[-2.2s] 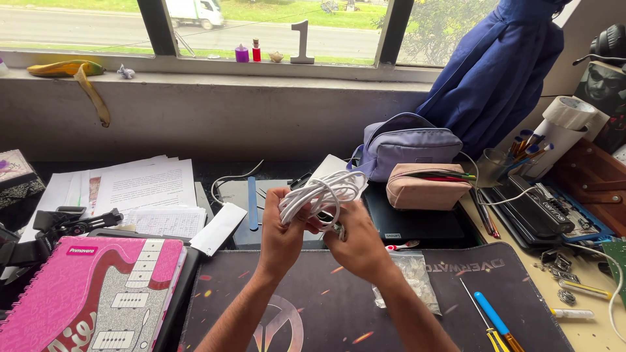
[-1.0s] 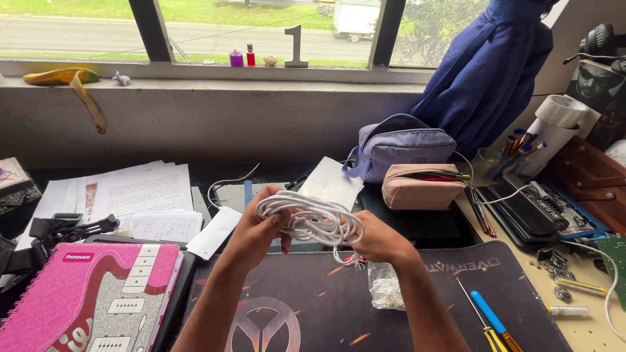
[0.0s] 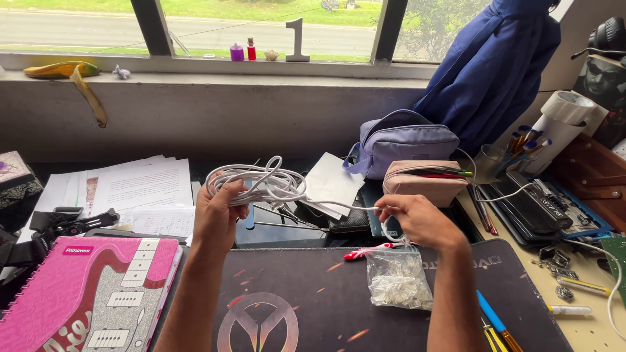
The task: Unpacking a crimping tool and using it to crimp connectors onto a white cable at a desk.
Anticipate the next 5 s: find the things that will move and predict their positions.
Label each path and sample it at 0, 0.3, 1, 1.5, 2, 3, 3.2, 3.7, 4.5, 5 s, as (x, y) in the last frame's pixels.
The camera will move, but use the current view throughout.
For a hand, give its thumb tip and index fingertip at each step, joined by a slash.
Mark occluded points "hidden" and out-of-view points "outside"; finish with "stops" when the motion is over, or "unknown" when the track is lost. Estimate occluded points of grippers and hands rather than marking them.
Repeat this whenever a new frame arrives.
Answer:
white cable: (266, 186) (266, 199) (231, 193) (276, 201) (297, 199) (275, 201) (266, 201) (244, 209) (281, 277) (289, 279)
left hand: (240, 179)/(237, 180) (239, 184)/(237, 187) (206, 173)/(211, 184) (239, 175)/(255, 183) (265, 182)/(279, 181) (240, 174)/(258, 181) (229, 169)/(246, 187) (200, 171)/(226, 195) (299, 222)/(294, 238) (310, 226)/(295, 255)
right hand: (390, 212)/(376, 222) (410, 208)/(396, 216) (415, 210)/(398, 211) (347, 240)/(334, 235) (327, 200)/(322, 196) (323, 229)/(305, 226) (300, 244)/(292, 220) (328, 218)/(322, 197) (324, 212)/(322, 202) (311, 220)/(307, 200)

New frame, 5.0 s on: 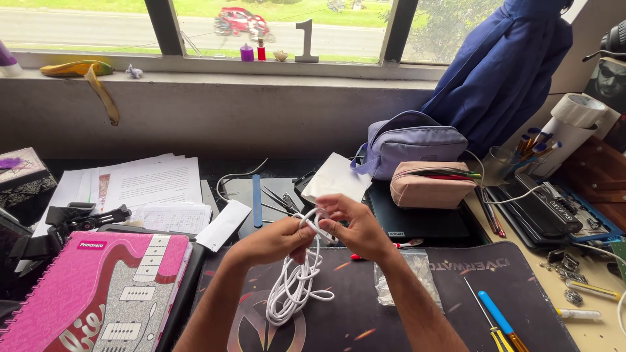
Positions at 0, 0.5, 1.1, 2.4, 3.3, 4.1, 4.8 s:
white cable: (295, 279) (298, 278) (304, 285) (320, 268) (347, 286) (369, 285) (467, 245)
left hand: (317, 227)/(302, 255) (315, 219)/(309, 234) (314, 210)/(321, 238) (314, 214)/(304, 236) (253, 188)/(251, 216) (153, 165)/(169, 194) (130, 166)/(144, 193)
right hand: (318, 220)/(315, 200) (329, 217)/(319, 211) (348, 202)/(334, 210) (338, 216)/(332, 231) (354, 250)/(351, 259) (391, 210)/(375, 215) (460, 200)/(455, 200)

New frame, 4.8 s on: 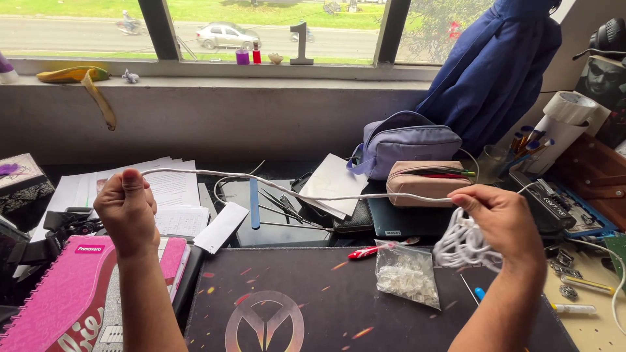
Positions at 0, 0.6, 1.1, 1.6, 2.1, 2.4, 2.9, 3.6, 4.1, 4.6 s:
white cable: (462, 240) (436, 246) (416, 247) (425, 244) (446, 244) (459, 250) (428, 234) (415, 238) (438, 244) (409, 235)
left hand: (129, 168)/(144, 195) (243, 181)/(260, 190) (307, 212)/(323, 211) (320, 212)/(330, 226) (318, 222)/(320, 243) (301, 219)/(301, 241) (287, 218)/(293, 235) (275, 189)/(289, 193) (270, 187)/(284, 185) (248, 180)/(260, 178)
right hand: (455, 197)/(450, 197) (421, 207)/(414, 200) (334, 193)/(317, 195) (338, 187)/(333, 186) (396, 167)/(391, 165) (412, 166)/(408, 164) (445, 163)/(439, 160) (454, 164)/(446, 155) (375, 177)/(370, 170) (408, 169)/(403, 179)

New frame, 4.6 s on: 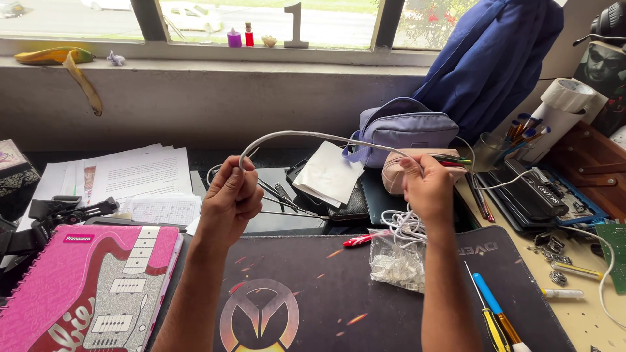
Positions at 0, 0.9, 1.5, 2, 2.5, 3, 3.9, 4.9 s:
white cable: (403, 225) (396, 217) (379, 217) (415, 211) (379, 190) (407, 218) (428, 249) (456, 304)
left hand: (238, 169)/(251, 167) (273, 186)/(285, 170) (310, 199)/(326, 183) (332, 221)/(333, 189) (345, 223)/(351, 206) (391, 274)/(405, 268) outside outside/(522, 344)
right hand: (403, 157)/(398, 168) (404, 159)/(401, 153) (379, 165)/(392, 141) (343, 203)/(341, 202) (358, 211)/(356, 209) (462, 277)/(463, 266) outside outside

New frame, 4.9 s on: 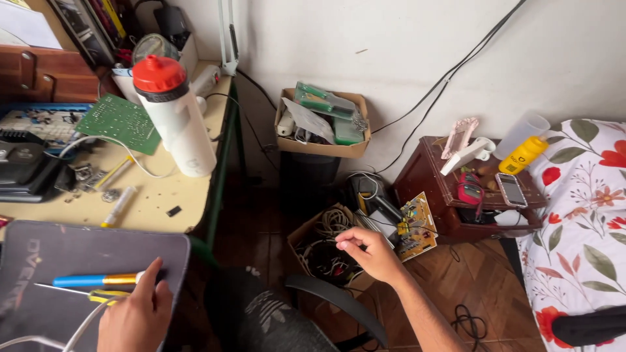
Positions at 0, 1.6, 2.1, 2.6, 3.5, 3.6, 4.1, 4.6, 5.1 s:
white cable: (73, 330) hidden hidden hidden hidden hidden hidden hidden outside
crimping tool in clear blister pack: (326, 102) (322, 97) (325, 81) (338, 155) (404, 281) (401, 283) (388, 281) (348, 284) (252, 300)
green backing card: (326, 102) (322, 97) (325, 81) (338, 155) (404, 281) (401, 283) (388, 281) (350, 285) (255, 299)
left hand: (161, 290)/(157, 262) (253, 199)/(259, 195) (252, 208)/(260, 204) (270, 220)/(278, 216) (333, 268)/(332, 271) (330, 268)/(331, 272) (308, 260)/(311, 251) (272, 269)/(293, 266) (161, 316)/(188, 305)
right hand: (342, 244)/(336, 241) (328, 110)/(326, 110) (329, 101)/(330, 100) (351, 176)/(357, 176) (456, 300)/(433, 279) (486, 301)/(432, 281) (455, 292)/(435, 281) (412, 271)/(401, 265) (322, 248)/(319, 245)

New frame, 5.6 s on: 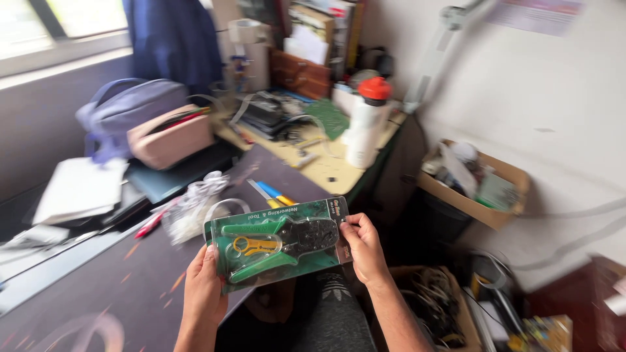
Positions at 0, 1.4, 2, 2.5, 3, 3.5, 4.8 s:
crimping tool in clear blister pack: (277, 242) (157, 311) (148, 312) (148, 313) (148, 312) (123, 333) outside
green backing card: (280, 242) (164, 305) (172, 297) (204, 275) (225, 260) (232, 256) (241, 261)
left hand: (212, 246)/(229, 244) (72, 346)/(62, 340) outside/(63, 348) outside/(59, 351) outside/(59, 351) outside (146, 340)/(133, 313)
right hand: (342, 223)/(344, 224) (217, 265)/(215, 252) (232, 249)/(218, 237) (256, 230)/(242, 220) (271, 216)/(258, 207) (274, 215)/(261, 207) (205, 279)/(199, 276)

